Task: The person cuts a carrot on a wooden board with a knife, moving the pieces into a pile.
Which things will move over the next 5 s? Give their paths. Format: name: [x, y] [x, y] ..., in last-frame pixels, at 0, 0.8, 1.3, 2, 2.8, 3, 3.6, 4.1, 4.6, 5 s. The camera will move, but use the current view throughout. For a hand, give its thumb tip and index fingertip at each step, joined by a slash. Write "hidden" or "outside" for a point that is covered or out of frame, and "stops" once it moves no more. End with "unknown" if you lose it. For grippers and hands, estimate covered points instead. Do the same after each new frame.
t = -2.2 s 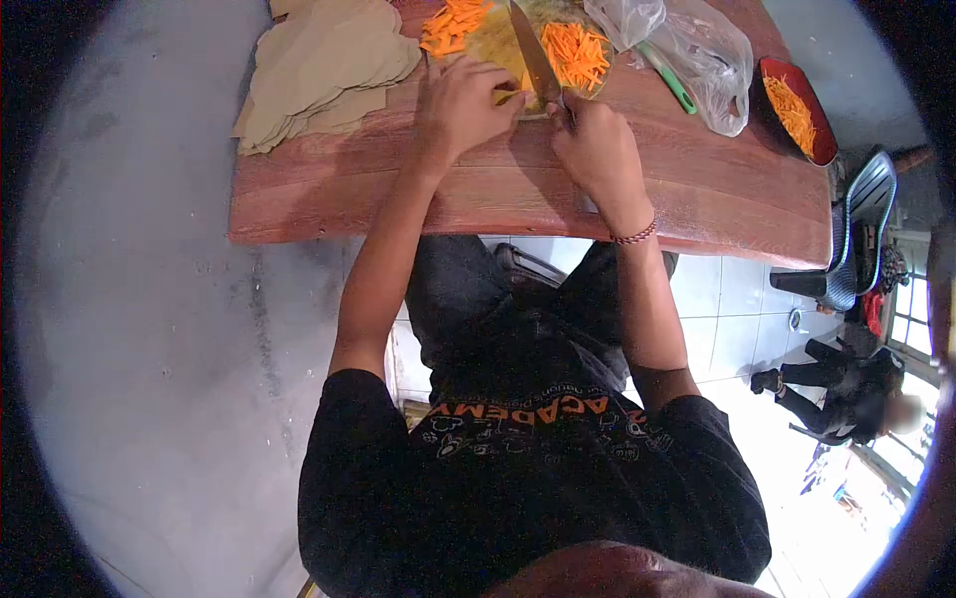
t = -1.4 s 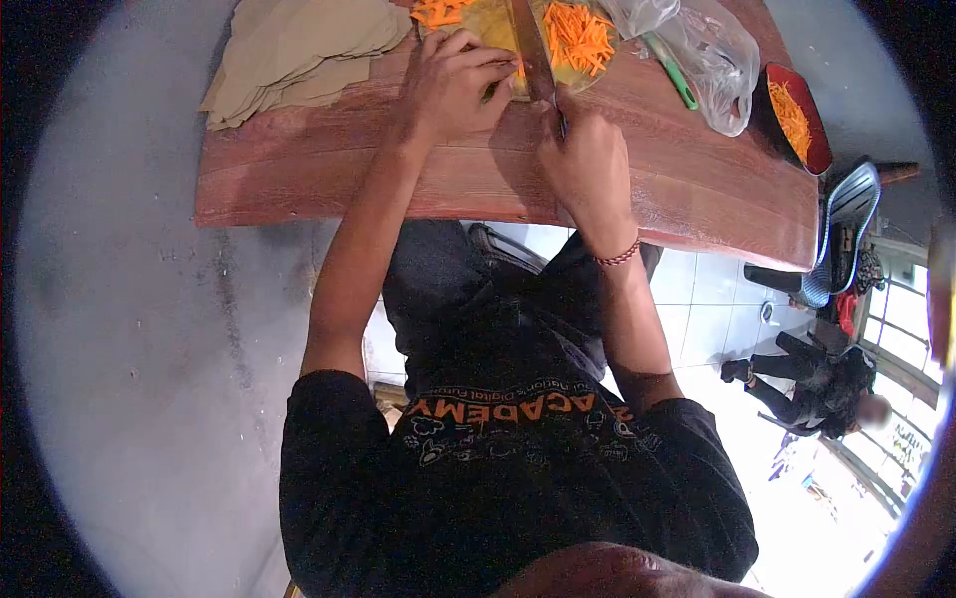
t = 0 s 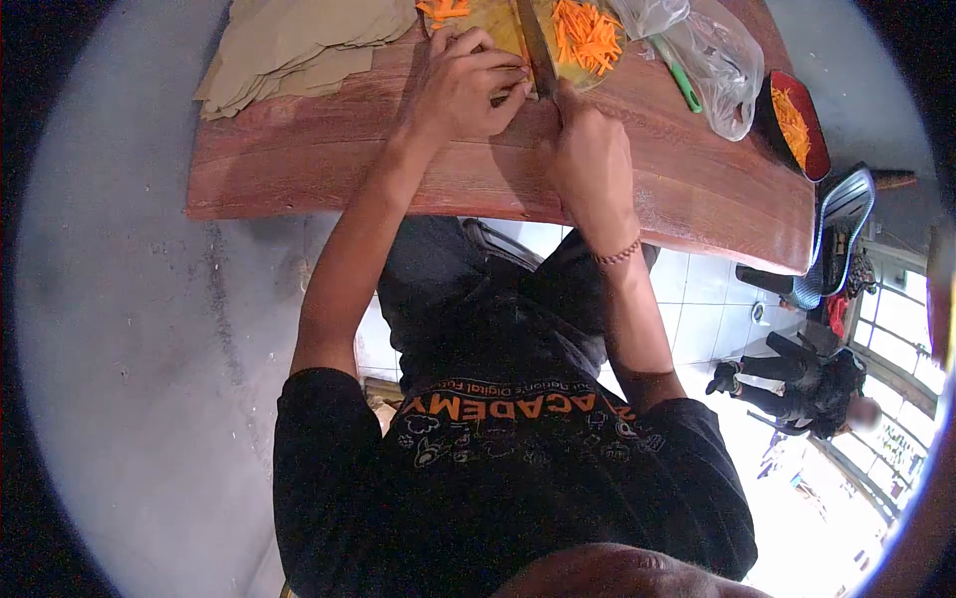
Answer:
large steel kitchen knife: [544, 72] [542, 73] [557, 30] [581, 42] [561, 71] [548, 69] [538, 69] [536, 75] [538, 76] [526, 61]
left hand: [518, 86]/[523, 76] [518, 84]/[520, 76] [517, 86]/[515, 73] [448, 19]/[446, 2] [490, 43]/[477, 34] [500, 62]/[488, 47] [505, 65]/[493, 49] stops
right hand: [549, 113]/[558, 108] [542, 109]/[557, 105] [553, 54]/[565, 64] [581, 81]/[599, 75] [568, 102]/[576, 107] [554, 100]/[561, 103] [552, 103]/[555, 90] [548, 110]/[550, 93] [551, 110]/[554, 92] [530, 95]/[543, 86]

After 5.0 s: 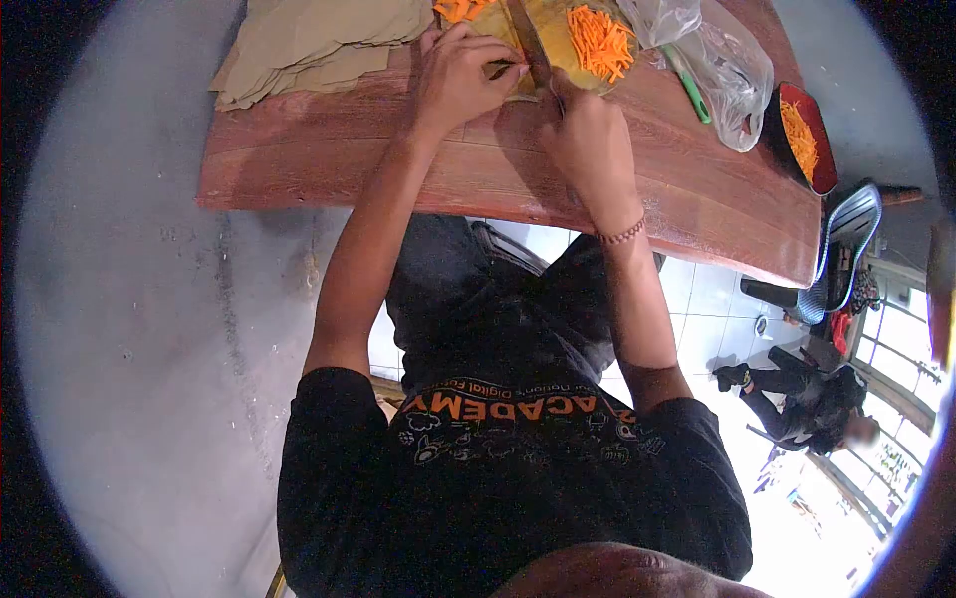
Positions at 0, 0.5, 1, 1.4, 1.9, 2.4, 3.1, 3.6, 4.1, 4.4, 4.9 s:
large steel kitchen knife: [539, 66] [544, 51] [539, 70] [533, 53] [558, 28] [534, 67] [553, 32] [547, 56] [586, 45] [578, 67] [565, 85]
carrot slice: hidden hidden hidden hidden hidden hidden hidden hidden [464, 33] [533, 62] [537, 60]
left hand: [522, 70]/[512, 57] [519, 72]/[512, 58] [513, 72]/[511, 61] [513, 74]/[515, 58] [511, 78]/[514, 63] [514, 76]/[511, 68] [510, 85]/[510, 70] [466, 41]/[462, 26] [469, 40]/[451, 27] [535, 73]/[524, 53] [532, 71]/[526, 57]
right hand: [543, 100]/[555, 92] [553, 85]/[561, 79] [546, 103]/[554, 96] [533, 90]/[546, 82] [559, 52]/[572, 56] [542, 96]/[550, 92] [548, 55]/[563, 70] [547, 87]/[555, 82] [592, 70]/[599, 69] [594, 98]/[597, 96] [576, 115]/[581, 99]

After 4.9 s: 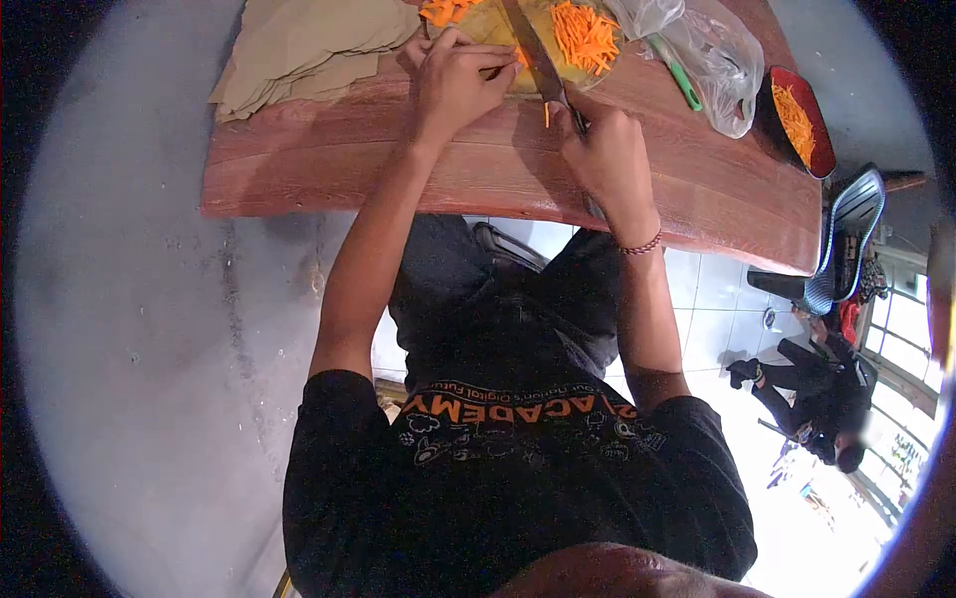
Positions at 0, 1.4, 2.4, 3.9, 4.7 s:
large steel kitchen knife: [547, 79] [534, 62] [533, 58] [576, 27] [562, 40]
left hand: [517, 68]/[511, 55] [514, 72]/[510, 55] [512, 69]/[508, 58] outside [464, 7]/outside
right hand: [560, 108]/[564, 93] [545, 91]/[552, 84] [546, 85]/[553, 81] [575, 58]/[589, 62] [569, 70]/[575, 71]

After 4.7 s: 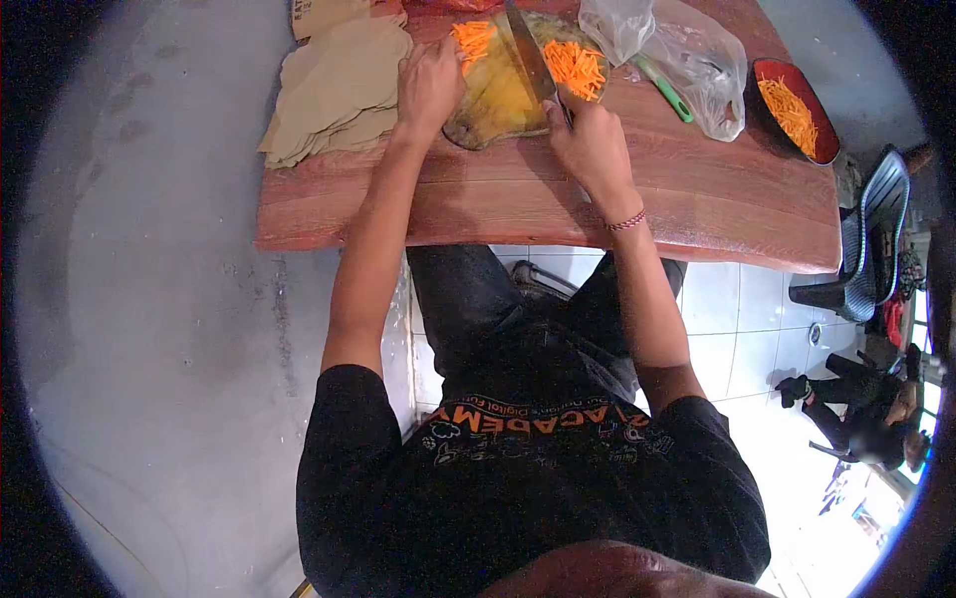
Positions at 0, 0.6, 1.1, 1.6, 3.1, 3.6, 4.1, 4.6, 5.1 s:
large steel kitchen knife: [541, 79] [531, 101] [525, 109] [527, 118] [517, 108] [514, 84] [514, 102] [513, 104] [512, 83]
left hand: [462, 62]/[452, 55] [503, 104]/[489, 89] [501, 104]/[497, 97] stops
right hand: [549, 105]/[558, 105] [543, 128]/[551, 127] [537, 131]/[541, 123] [539, 143]/[545, 129] [524, 135]/[536, 135] [515, 114]/[532, 114] [521, 131]/[530, 121] [517, 130]/[530, 126] [518, 112]/[530, 114]

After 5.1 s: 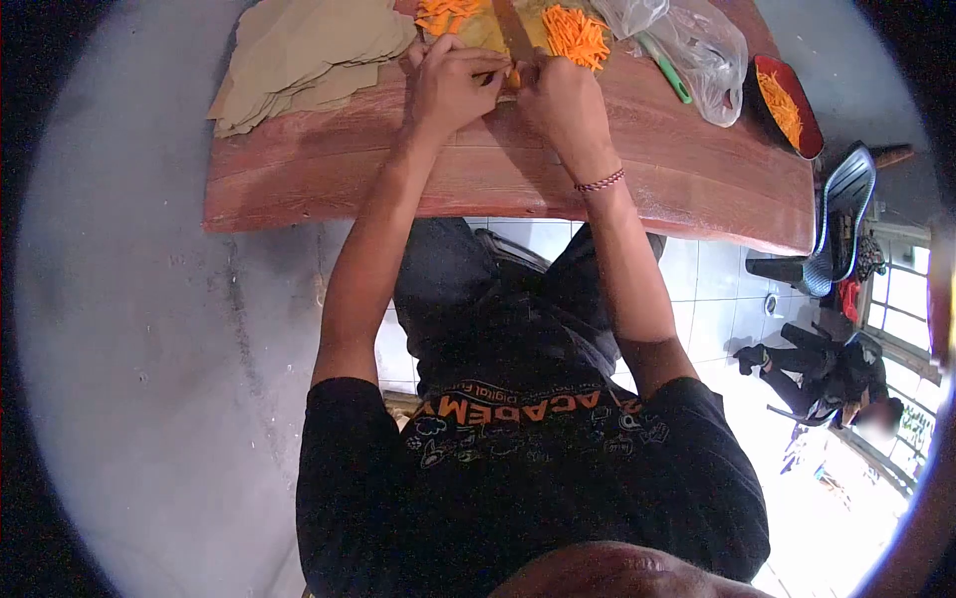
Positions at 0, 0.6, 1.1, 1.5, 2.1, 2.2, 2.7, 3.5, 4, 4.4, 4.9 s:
large steel kitchen knife: [518, 43] [527, 43] [565, 32] [571, 29] [604, 39] [609, 44] [606, 59] [615, 59] [625, 61] [641, 57] [636, 61]
pile of thin carrot strips: [575, 36] [575, 36] [573, 37] [575, 43] [575, 42] [575, 42] [575, 42] [575, 42] [587, 42] [599, 42] [601, 46]
left hand: [504, 71]/[503, 61] [485, 58]/[491, 41] [508, 81]/[506, 60] [554, 73]/[525, 42] [539, 69]/[514, 41] [539, 99]/[508, 62] [551, 97]/[543, 82] [564, 61]/[559, 50] [571, 51]/[560, 35] [587, 63]/[586, 48] [588, 42]/[580, 29]
right hand: [523, 75]/[533, 78] [532, 67]/[545, 78] [571, 43]/[579, 54] [588, 44]/[579, 52] [620, 58]/[612, 56] [621, 68]/[614, 71] [622, 82]/[612, 90] [630, 84]/[620, 83] [635, 87]/[625, 85] [652, 85]/[643, 86] [646, 86]/[637, 80]

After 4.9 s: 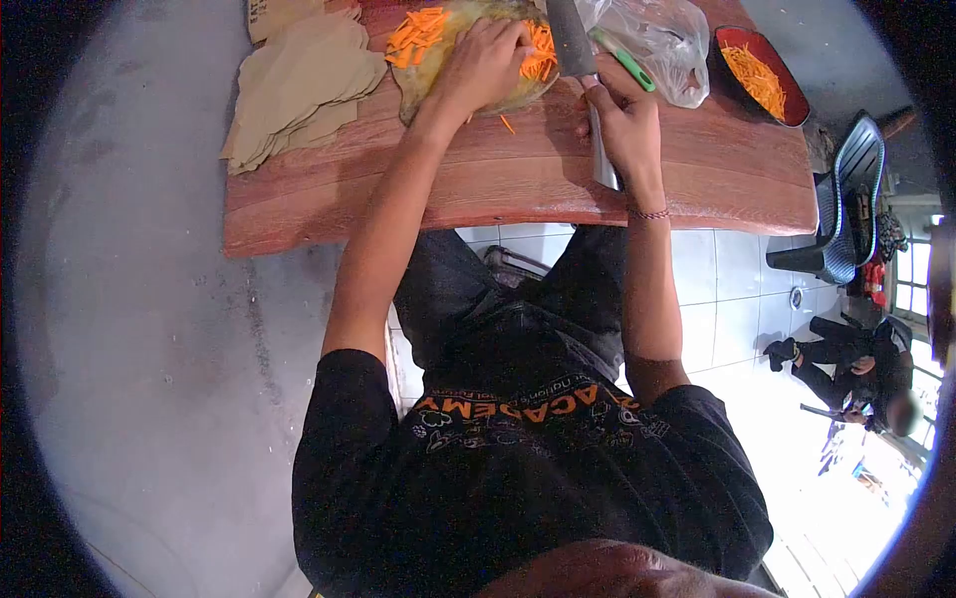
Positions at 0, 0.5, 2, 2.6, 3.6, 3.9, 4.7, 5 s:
large steel kitchen knife: [577, 58] [572, 60] [553, 69] [566, 66] [549, 77] [514, 107] [503, 115] [497, 121]
pile of thin carrot strips: [539, 51] [522, 51] [510, 53] [526, 53] [511, 52] stops
left hand: [531, 50]/[522, 39] [493, 47]/[493, 37] [486, 108]/[469, 100] [516, 60]/[511, 43] [452, 72]/[444, 63] [466, 99]/[453, 92] [453, 93]/[440, 82] [450, 98]/[451, 89]
right hand: [588, 80]/[584, 76] [585, 83]/[582, 82] [565, 91]/[563, 86] [580, 87]/[575, 82] [566, 99]/[563, 108] [529, 126]/[533, 128] [519, 134]/[521, 133] [515, 139]/[515, 134]

